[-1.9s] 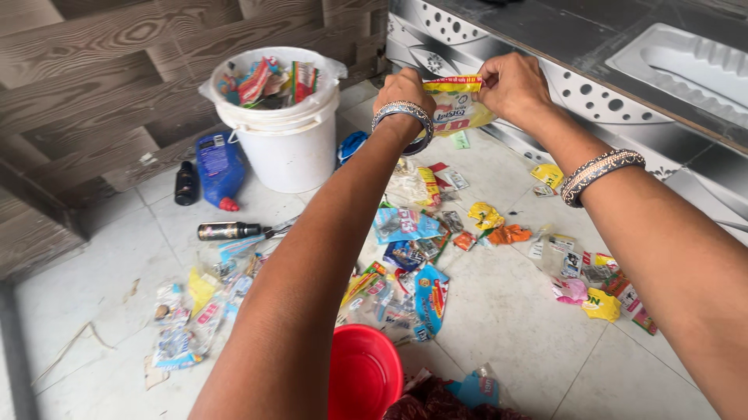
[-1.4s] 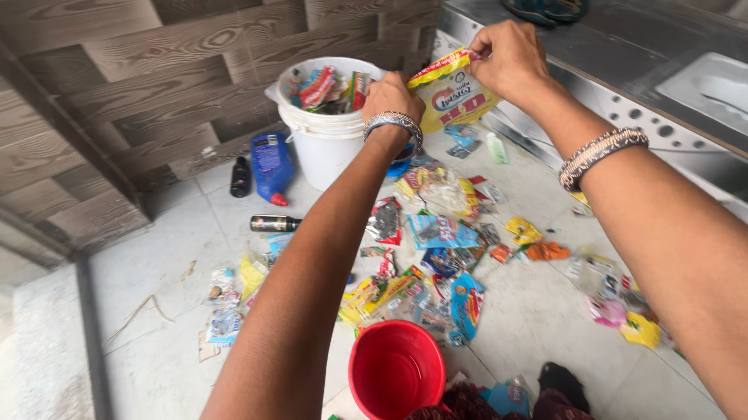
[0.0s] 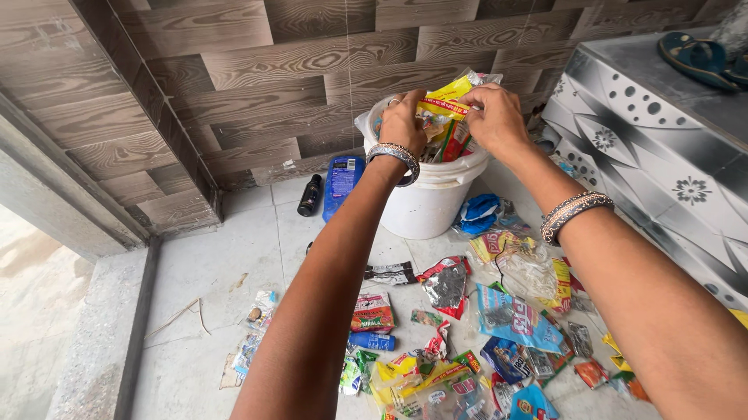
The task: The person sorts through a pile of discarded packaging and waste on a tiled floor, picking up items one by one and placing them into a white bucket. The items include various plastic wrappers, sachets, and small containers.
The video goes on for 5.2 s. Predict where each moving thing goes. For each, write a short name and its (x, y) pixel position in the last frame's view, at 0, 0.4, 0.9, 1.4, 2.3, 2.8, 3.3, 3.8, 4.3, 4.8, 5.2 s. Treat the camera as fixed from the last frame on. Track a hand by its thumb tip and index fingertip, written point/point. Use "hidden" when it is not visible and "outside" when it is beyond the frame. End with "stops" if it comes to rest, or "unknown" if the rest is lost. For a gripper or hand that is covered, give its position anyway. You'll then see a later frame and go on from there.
yellow HD plastic packet: (450, 99) (439, 113) (418, 121) (415, 117) (419, 136) stops
left hand: (415, 124)/(423, 93) (413, 146)/(421, 111) (412, 154)/(405, 132) (417, 144)/(403, 137) (514, 131)/(513, 112) (628, 168)/(631, 150) (656, 214)/(653, 200) (649, 254)/(650, 242) (621, 262)/(621, 252) (604, 262)/(601, 250) (602, 262)/(600, 252)
right hand: (473, 112)/(464, 101) (453, 127)/(447, 119) (437, 139)/(428, 134) (439, 139)/(426, 137) (531, 123)/(525, 113) (648, 154)/(646, 148) (683, 198)/(677, 196) (678, 237)/(672, 235) (631, 258)/(631, 249) (604, 257)/(604, 243) (609, 254)/(609, 246)

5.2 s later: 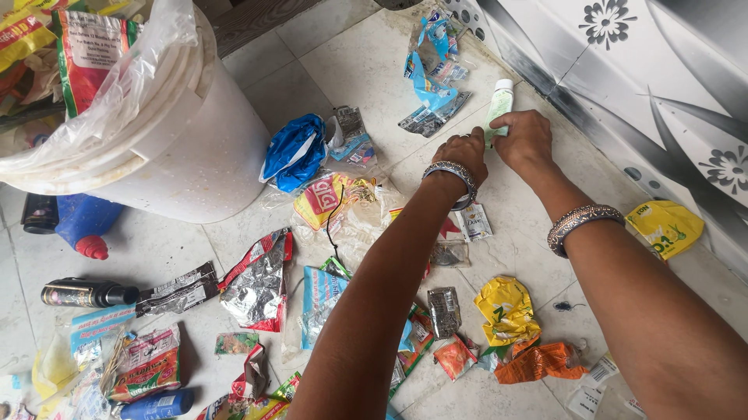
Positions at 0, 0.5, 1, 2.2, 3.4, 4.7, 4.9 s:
pale green tube with white cap: (499, 107) (509, 99) (503, 89) (513, 16) hidden outside outside
left hand: (476, 160)/(475, 142) (490, 150)/(490, 135) (495, 131)/(493, 118) (473, 71)/(472, 47) outside outside outside
right hand: (493, 141)/(492, 127) (495, 137)/(512, 123) (500, 113)/(506, 108) (518, 53)/(525, 42) unknown

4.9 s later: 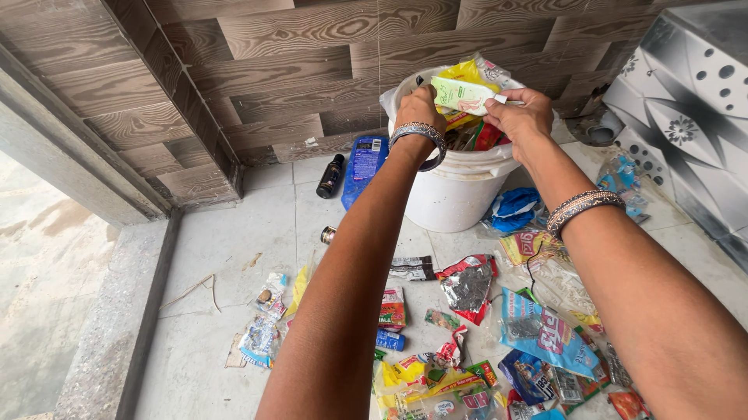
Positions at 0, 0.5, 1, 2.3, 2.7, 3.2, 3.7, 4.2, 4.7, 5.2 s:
pale green tube with white cap: (465, 97) (449, 105) (451, 110) (458, 114) stops
left hand: (438, 115)/(434, 93) (436, 128)/(427, 106) (434, 127)/(427, 107) (677, 181)/(695, 167) (712, 242)/(729, 222) (587, 254)/(594, 241) (547, 311)/(543, 285) (511, 349)/(518, 308) (508, 354)/(501, 330) (497, 352)/(493, 328)
right hand: (488, 103)/(498, 96) (458, 115)/(477, 115) (456, 129)/(478, 122) (706, 178)/(723, 172) outside (611, 266)/(609, 252) (565, 320)/(565, 316) (541, 354)/(533, 336) (531, 358)/(517, 323) (527, 362)/(519, 336)

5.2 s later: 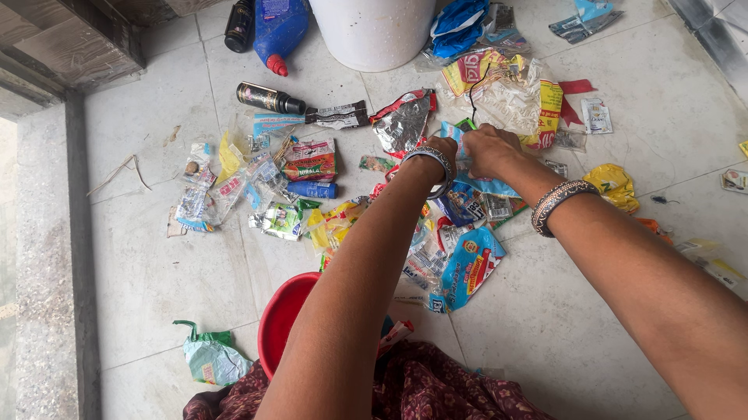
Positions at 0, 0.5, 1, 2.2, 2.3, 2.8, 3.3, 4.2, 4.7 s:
small clear silvery sachet: (472, 154) (468, 154) (502, 118) outside outside outside outside outside outside
left hand: (446, 172)/(446, 150) (452, 162)/(450, 138) (466, 124)/(466, 94) outside outside outside outside outside outside
right hand: (475, 179)/(470, 153) (482, 163)/(480, 151) (517, 124)/(514, 118) outside outside outside outside outside outside

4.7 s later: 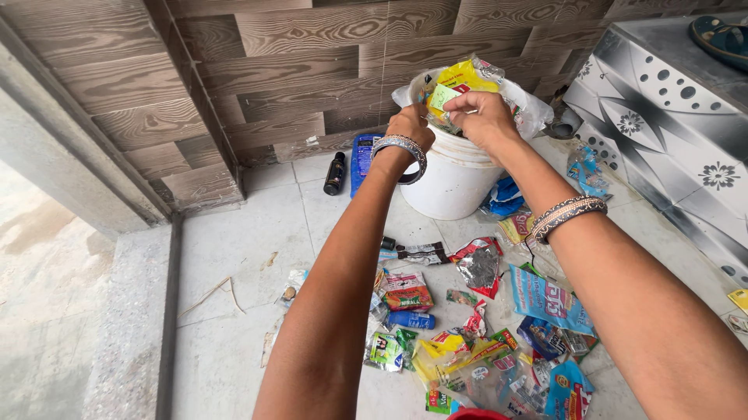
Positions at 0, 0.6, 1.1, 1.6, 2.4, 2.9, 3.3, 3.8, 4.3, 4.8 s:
thin bent straw stalk: (222, 285) (222, 285) (222, 285) (222, 285) (222, 285) (190, 274) (188, 259) (198, 193) (277, 104) (413, 63)
left hand: (424, 131)/(425, 115) (390, 168)/(375, 162) (275, 232)/(272, 217) (155, 313)/(155, 291) (118, 347)/(105, 335) (112, 343)/(112, 334) (119, 338)/(121, 338) (135, 286)/(138, 281) (228, 194)/(226, 195) (381, 137)/(375, 122)
right hand: (451, 116)/(445, 109) (391, 171)/(384, 161) (277, 231)/(281, 228) (164, 303)/(165, 296) (139, 343)/(152, 337) (145, 339)/(151, 332) (142, 331)/(144, 329) (162, 271)/(163, 267) (266, 192)/(264, 181) (427, 140)/(432, 130)

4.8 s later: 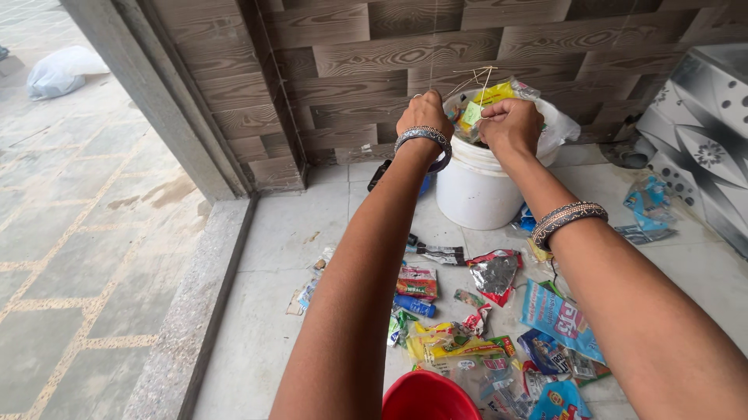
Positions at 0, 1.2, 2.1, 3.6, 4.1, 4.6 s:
thin bent straw stalk: (477, 77) (542, 112) (541, 114) hidden hidden hidden
left hand: (440, 119)/(437, 108) (523, 139)/(527, 115) (534, 131)/(531, 109) outside outside outside/(707, 411)
right hand: (479, 124)/(483, 116) (546, 123)/(550, 120) (545, 113)/(550, 108) outside outside outside

